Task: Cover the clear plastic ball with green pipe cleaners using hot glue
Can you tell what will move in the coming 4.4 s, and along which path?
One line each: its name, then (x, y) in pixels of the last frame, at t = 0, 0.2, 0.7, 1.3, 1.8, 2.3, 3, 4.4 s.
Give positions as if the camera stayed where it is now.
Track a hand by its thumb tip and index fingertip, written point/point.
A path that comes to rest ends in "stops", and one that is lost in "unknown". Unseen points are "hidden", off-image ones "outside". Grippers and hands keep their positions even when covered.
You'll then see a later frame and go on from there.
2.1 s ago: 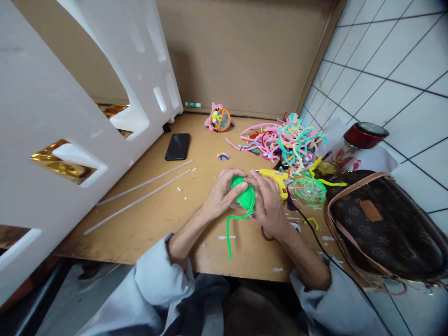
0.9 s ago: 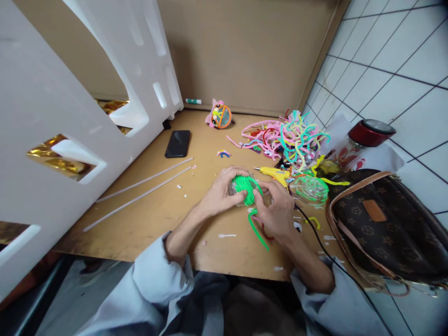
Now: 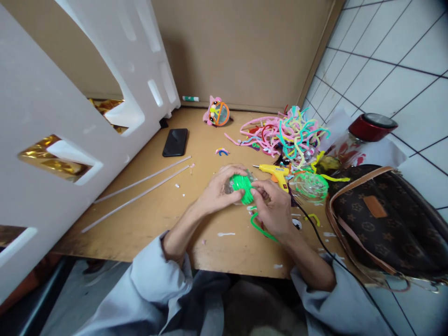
right hand: (255, 190)/(249, 189) (255, 190)/(251, 192) (254, 191)/(249, 186) (254, 191)/(247, 183) (252, 192)/(246, 185) (250, 193)/(248, 189) (253, 193)/(246, 198) (246, 195)/(248, 199)

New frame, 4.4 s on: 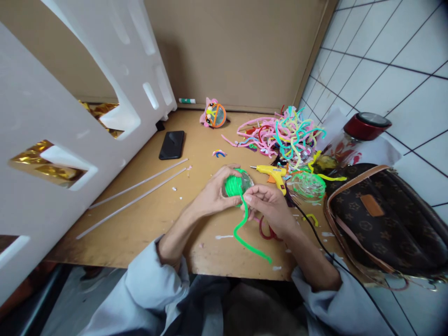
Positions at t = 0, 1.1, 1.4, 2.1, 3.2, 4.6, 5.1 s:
yellow hot glue gun: (276, 173) (274, 171) (282, 161) (287, 163) (275, 170) stops
right hand: (243, 196)/(245, 201) (277, 181)/(280, 171) (285, 175)/(298, 155) (276, 174)/(286, 179) (271, 182)/(288, 187) (274, 183)/(292, 191) (274, 183)/(292, 191)

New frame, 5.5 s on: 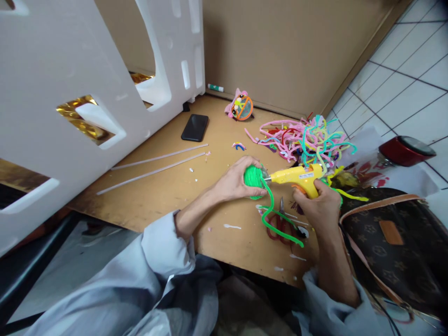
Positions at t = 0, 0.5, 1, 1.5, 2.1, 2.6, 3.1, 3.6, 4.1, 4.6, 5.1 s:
yellow hot glue gun: (302, 176) (303, 176) (303, 176) (302, 176) (302, 177) (303, 175) (298, 172) (291, 176) stops
left hand: (267, 195)/(261, 170) (267, 195)/(261, 170) (266, 195)/(261, 171) (266, 195)/(262, 170) (266, 194)/(261, 169) (266, 195)/(261, 170) (265, 204)/(262, 169) (261, 196)/(261, 169) (259, 196)/(261, 173) (256, 197)/(262, 173) (256, 199)/(263, 175)
right hand: (295, 188)/(312, 200) (296, 188)/(313, 201) (296, 188)/(314, 201) (295, 187)/(314, 200) (296, 188)/(312, 200) (295, 186)/(309, 197) (296, 182)/(295, 182) (291, 184)/(295, 173) (276, 200)/(274, 188) (282, 194)/(272, 196) (279, 197)/(268, 200)

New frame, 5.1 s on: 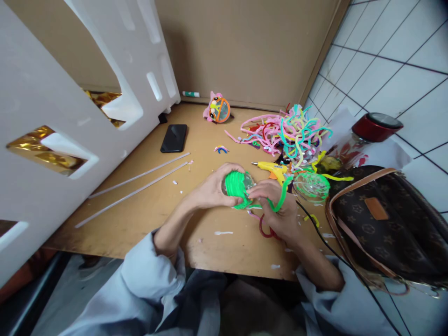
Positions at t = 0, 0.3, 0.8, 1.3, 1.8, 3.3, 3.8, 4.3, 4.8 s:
right hand: (260, 195)/(249, 201) (256, 199)/(244, 200) (255, 201)/(240, 203) (255, 203)/(243, 209) (259, 201)/(245, 191) (259, 199)/(245, 183) (258, 197)/(246, 183) (257, 197)/(246, 180) (258, 196)/(248, 180)

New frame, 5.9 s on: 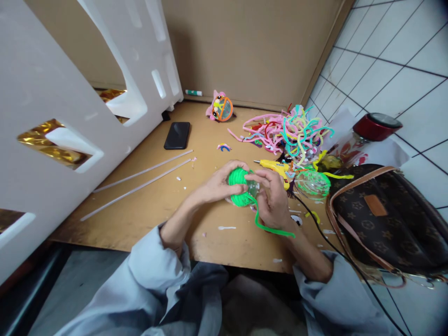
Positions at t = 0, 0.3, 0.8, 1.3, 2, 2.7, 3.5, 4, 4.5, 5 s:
left hand: (246, 189)/(248, 172) (247, 189)/(248, 173) (249, 191)/(252, 176) (247, 187)/(248, 173) (246, 186)/(248, 173) (249, 179)/(249, 170) (244, 189)/(248, 170) stops
right hand: (260, 192)/(253, 175) (260, 192)/(254, 174) (261, 193)/(252, 174) (259, 194)/(246, 174) (259, 194)/(248, 172) (260, 188)/(249, 169) (270, 180)/(259, 177) (252, 191)/(250, 189) stops

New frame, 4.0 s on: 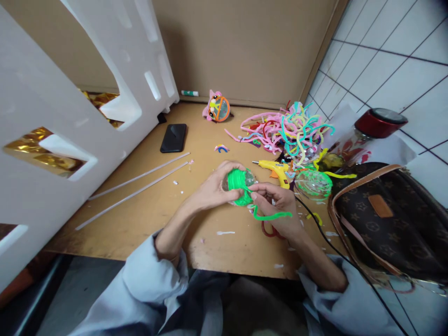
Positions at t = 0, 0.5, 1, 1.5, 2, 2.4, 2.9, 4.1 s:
right hand: (250, 195)/(248, 192) (251, 193)/(248, 191) (251, 192)/(249, 192) (252, 192)/(249, 194) (247, 198)/(244, 198) (256, 194)/(251, 193) (253, 197)/(252, 201) (247, 204)/(253, 204)

